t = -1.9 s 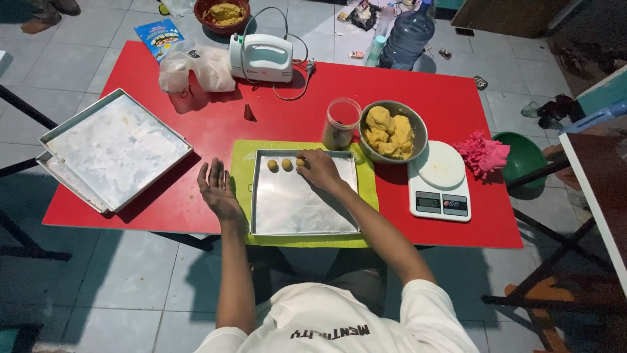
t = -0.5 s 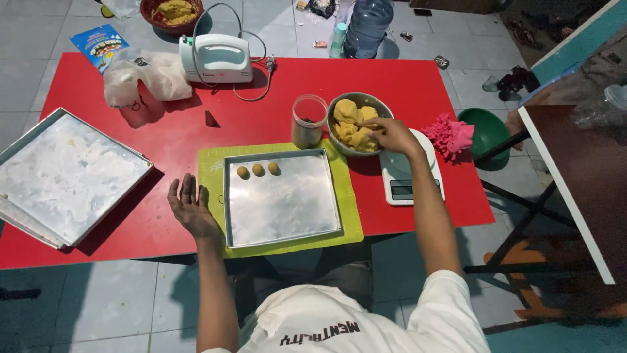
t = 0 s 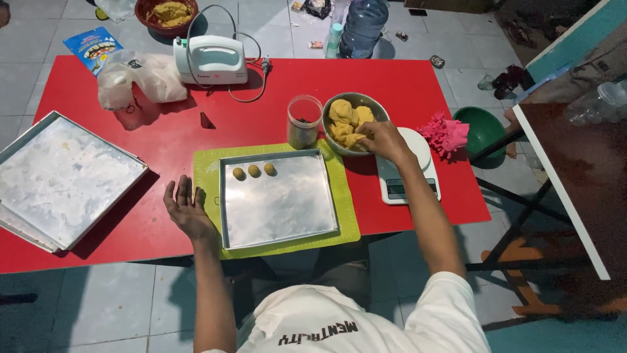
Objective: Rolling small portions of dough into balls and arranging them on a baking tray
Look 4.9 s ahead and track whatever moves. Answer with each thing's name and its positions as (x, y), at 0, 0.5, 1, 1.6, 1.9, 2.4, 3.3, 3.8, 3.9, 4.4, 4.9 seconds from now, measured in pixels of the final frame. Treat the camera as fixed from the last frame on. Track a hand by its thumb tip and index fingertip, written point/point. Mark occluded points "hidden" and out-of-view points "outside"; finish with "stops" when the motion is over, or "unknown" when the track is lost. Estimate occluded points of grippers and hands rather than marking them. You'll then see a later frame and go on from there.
small yellow dough portion: hidden hidden hidden hidden (373, 137) (377, 131) (408, 146) stops
right hand: (361, 141)/(358, 132) (372, 143)/(363, 127) (367, 139)/(360, 132) (362, 137)/(362, 130) (364, 141)/(367, 134) (368, 140)/(367, 131) (417, 137)/(418, 142) (419, 144)/(420, 138) (418, 143)/(419, 139) (419, 141)/(418, 139) (407, 145)/(415, 145)

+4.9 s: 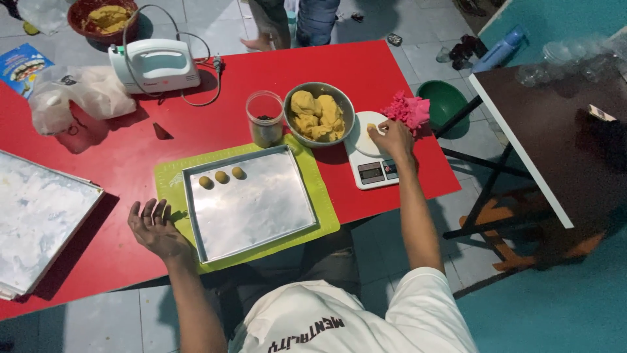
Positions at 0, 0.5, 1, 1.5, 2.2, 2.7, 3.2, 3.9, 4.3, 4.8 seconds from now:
small yellow dough portion: (372, 129) (375, 119) (276, 188) (270, 195) (259, 207) (246, 219) (257, 206) (249, 206) (244, 216) (258, 208)
left hand: (133, 219)/(135, 205) (130, 222)/(131, 209) (209, 193)/(212, 176) (254, 204)/(248, 168) (265, 216)/(237, 166) (235, 222)/(220, 161) (250, 221)/(235, 166) (238, 224)/(220, 159) (258, 238)/(218, 168) (257, 241)/(232, 166)
right hand: (371, 130)/(380, 128) (371, 125)/(375, 118) (289, 165)/(273, 158) (255, 191)/(255, 158) (274, 163)/(275, 133) (256, 189)/(249, 156) (247, 179)/(257, 140) (255, 194)/(256, 162) (264, 160)/(259, 137) (261, 167)/(263, 139)

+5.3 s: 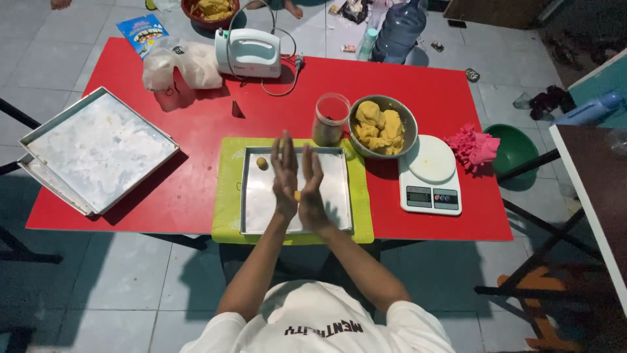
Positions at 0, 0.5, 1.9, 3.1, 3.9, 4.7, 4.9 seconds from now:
small yellow dough portion: (297, 195) hidden (313, 189) (306, 193) (312, 189) (305, 181) (308, 188)
left hand: (271, 198)/(276, 138) (285, 179)/(294, 148) (302, 189)/(305, 146) (291, 176)/(302, 140) (292, 171)/(305, 145) (281, 162)/(297, 142) (292, 163)/(302, 145)
right hand: (309, 188)/(313, 149) (299, 196)/(302, 145) (317, 185)/(323, 139) (316, 214)/(319, 162) (321, 212)/(319, 158) (315, 198)/(308, 148) (317, 223)/(309, 172)

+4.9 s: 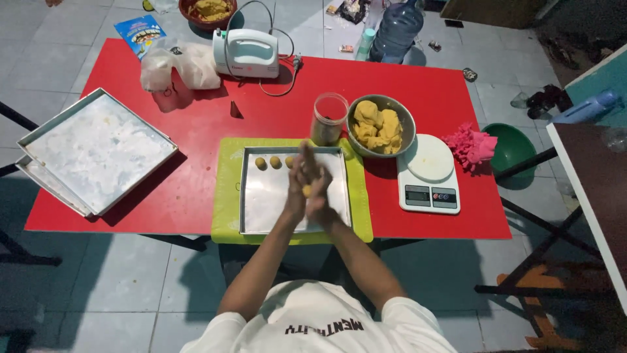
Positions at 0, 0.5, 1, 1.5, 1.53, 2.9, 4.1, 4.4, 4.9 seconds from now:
small yellow dough portion: (307, 190) (304, 186) (306, 187) (312, 178) (307, 183) (305, 192) (313, 188) (307, 186) (303, 185)
left hand: (291, 166)/(301, 148) (289, 178)/(296, 142) (295, 179)/(300, 144) (303, 192)/(312, 148) (302, 187)/(308, 146) (290, 188)/(300, 142) (301, 184)/(310, 149) (296, 177)/(304, 147) (287, 179)/(299, 141)

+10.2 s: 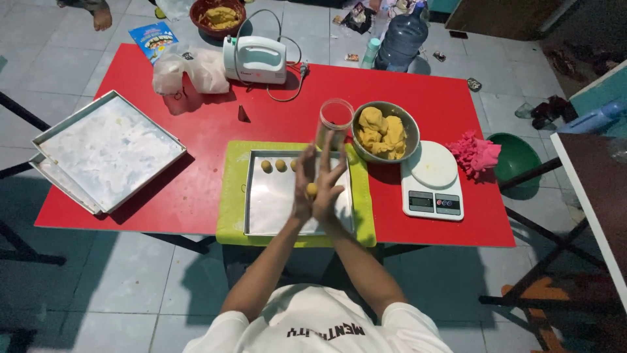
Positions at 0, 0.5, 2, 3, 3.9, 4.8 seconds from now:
left hand: (301, 187)/(315, 150) (284, 193)/(294, 140) (296, 181)/(306, 159) (292, 176)/(303, 140) unknown
right hand: (353, 179)/(337, 149) (335, 185)/(333, 148) (319, 175)/(340, 146) (308, 174)/(339, 143) (330, 164)/(335, 140) (320, 168)/(331, 145)

